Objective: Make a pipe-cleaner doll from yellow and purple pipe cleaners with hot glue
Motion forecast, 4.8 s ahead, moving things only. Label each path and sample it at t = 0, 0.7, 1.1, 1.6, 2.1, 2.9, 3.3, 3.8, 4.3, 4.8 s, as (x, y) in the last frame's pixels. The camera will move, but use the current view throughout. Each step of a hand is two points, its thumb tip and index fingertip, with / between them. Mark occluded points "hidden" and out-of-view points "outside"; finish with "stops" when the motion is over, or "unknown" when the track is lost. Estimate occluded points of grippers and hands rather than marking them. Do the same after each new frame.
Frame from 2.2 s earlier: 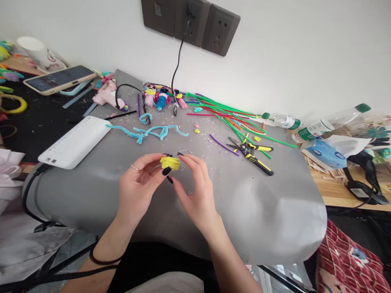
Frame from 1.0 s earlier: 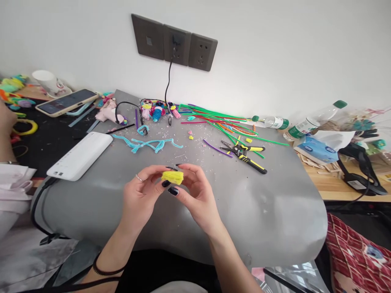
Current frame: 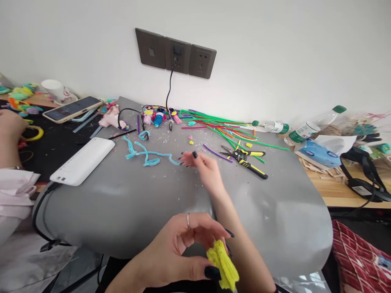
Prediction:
folded yellow pipe-cleaner bundle: (224, 265) (179, 179) (188, 183) (187, 183) (190, 183) (187, 181) (186, 182) (188, 184) stops
left hand: (222, 277)/(228, 239) (176, 185)/(174, 174) (183, 187)/(181, 181) (183, 186)/(183, 178) (183, 187)/(187, 181) (181, 185)/(184, 179) (181, 185)/(184, 179) (183, 186)/(185, 182) (188, 185)/(189, 181) (188, 186)/(189, 183)
right hand: (192, 151)/(182, 156) (209, 164)/(207, 149) (192, 189)/(192, 175) (192, 189)/(193, 176) (195, 186)/(195, 179) (191, 185)/(191, 177) (190, 185)/(191, 179) (191, 185)/(194, 184) stops

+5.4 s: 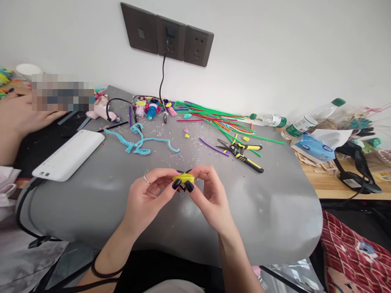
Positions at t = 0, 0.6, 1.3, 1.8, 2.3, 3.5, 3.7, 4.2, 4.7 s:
right hand: (186, 184)/(189, 177) (188, 186)/(189, 183) (190, 182)/(189, 182) (189, 180)/(188, 181) (186, 182)/(187, 177) (188, 183)/(187, 181) (186, 181)/(189, 166) (186, 183)/(188, 181) (186, 181)/(187, 182)

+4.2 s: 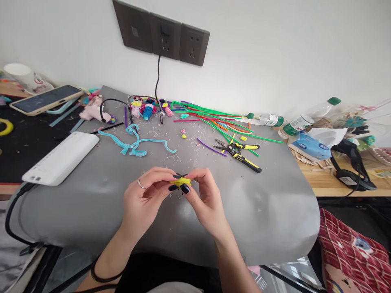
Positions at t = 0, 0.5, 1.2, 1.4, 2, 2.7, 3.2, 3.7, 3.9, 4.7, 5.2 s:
left hand: (174, 181)/(177, 181) (172, 181)/(175, 182) (176, 180)/(179, 179) (178, 180)/(180, 179) (172, 181)/(172, 179) (175, 178)/(176, 173) (178, 177)/(177, 176) (178, 178)/(179, 171) (177, 178)/(179, 170) (178, 182)/(180, 182) (174, 182)/(178, 182)
right hand: (183, 185)/(185, 182) (183, 183)/(183, 184) (185, 184)/(185, 182) (185, 183)/(185, 183) (181, 183)/(181, 183) (183, 179)/(185, 178) (187, 176)/(189, 179) (184, 176)/(184, 174) (185, 179)/(185, 172) (190, 180)/(187, 180) (191, 178)/(187, 177)

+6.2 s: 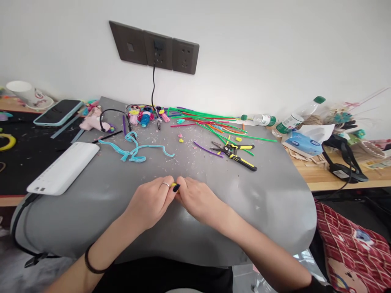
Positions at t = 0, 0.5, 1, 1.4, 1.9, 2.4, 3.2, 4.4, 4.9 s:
folded yellow pipe-cleaner bundle: (175, 186) (176, 187) (176, 185) (176, 183) (176, 180) (175, 182) (173, 175) (175, 166) (177, 165)
left hand: (173, 185)/(170, 195) (170, 178)/(167, 190) (173, 173)/(169, 188) (174, 173)/(170, 187) (172, 167)/(165, 188) (174, 169)/(161, 188) (171, 160)/(164, 182) (172, 155)/(170, 173) (175, 159)/(172, 174)
right hand: (171, 191)/(177, 196) (178, 182)/(177, 190) (185, 182)/(180, 186) (180, 181)/(180, 186) (174, 182)/(177, 191) (171, 183)/(178, 185) (172, 176)/(174, 178) (177, 160)/(180, 174) (178, 165)/(179, 175)

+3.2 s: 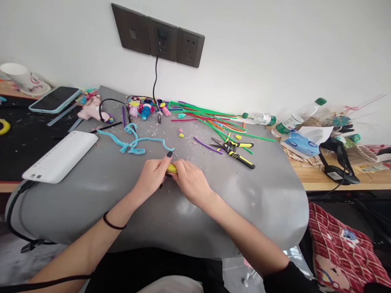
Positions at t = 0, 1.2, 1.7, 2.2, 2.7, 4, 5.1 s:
folded yellow pipe-cleaner bundle: (172, 168) (174, 159) (177, 158) (177, 165) (180, 161) hidden hidden
left hand: (170, 154)/(162, 175) (172, 148)/(169, 166) (175, 152)/(171, 168) (170, 157)/(170, 173) (171, 155)/(174, 171) (179, 153)/(179, 166) (180, 154)/(174, 170)
right hand: (171, 170)/(172, 172) (177, 154)/(179, 168) (178, 158)/(178, 169) (180, 168)/(175, 175) (177, 163)/(175, 163) (186, 154)/(188, 170) (185, 153)/(184, 170)

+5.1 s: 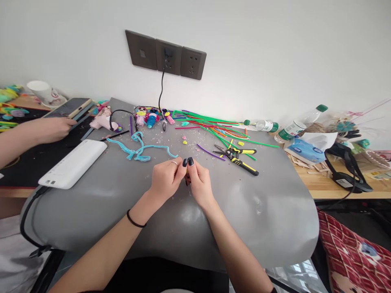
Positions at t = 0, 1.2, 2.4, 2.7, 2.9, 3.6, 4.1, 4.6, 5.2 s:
folded yellow pipe-cleaner bundle: hidden (185, 166) (186, 175) (184, 173) (182, 172) (187, 171) (188, 172) (189, 171) hidden
left hand: (184, 161)/(178, 177) (188, 163)/(185, 173) (184, 164)/(177, 184) (181, 162)/(173, 182) (179, 159)/(172, 181) (185, 160)/(180, 181) (187, 162)/(182, 180) (185, 163)/(181, 177) (182, 163)/(180, 179)
right hand: (189, 160)/(188, 177) (190, 155)/(192, 176) (186, 162)/(188, 180) (185, 165)/(186, 182) (185, 169)/(187, 181) (189, 163)/(187, 182) (190, 162)/(190, 181) (192, 164)/(193, 180) (188, 166)/(190, 182)

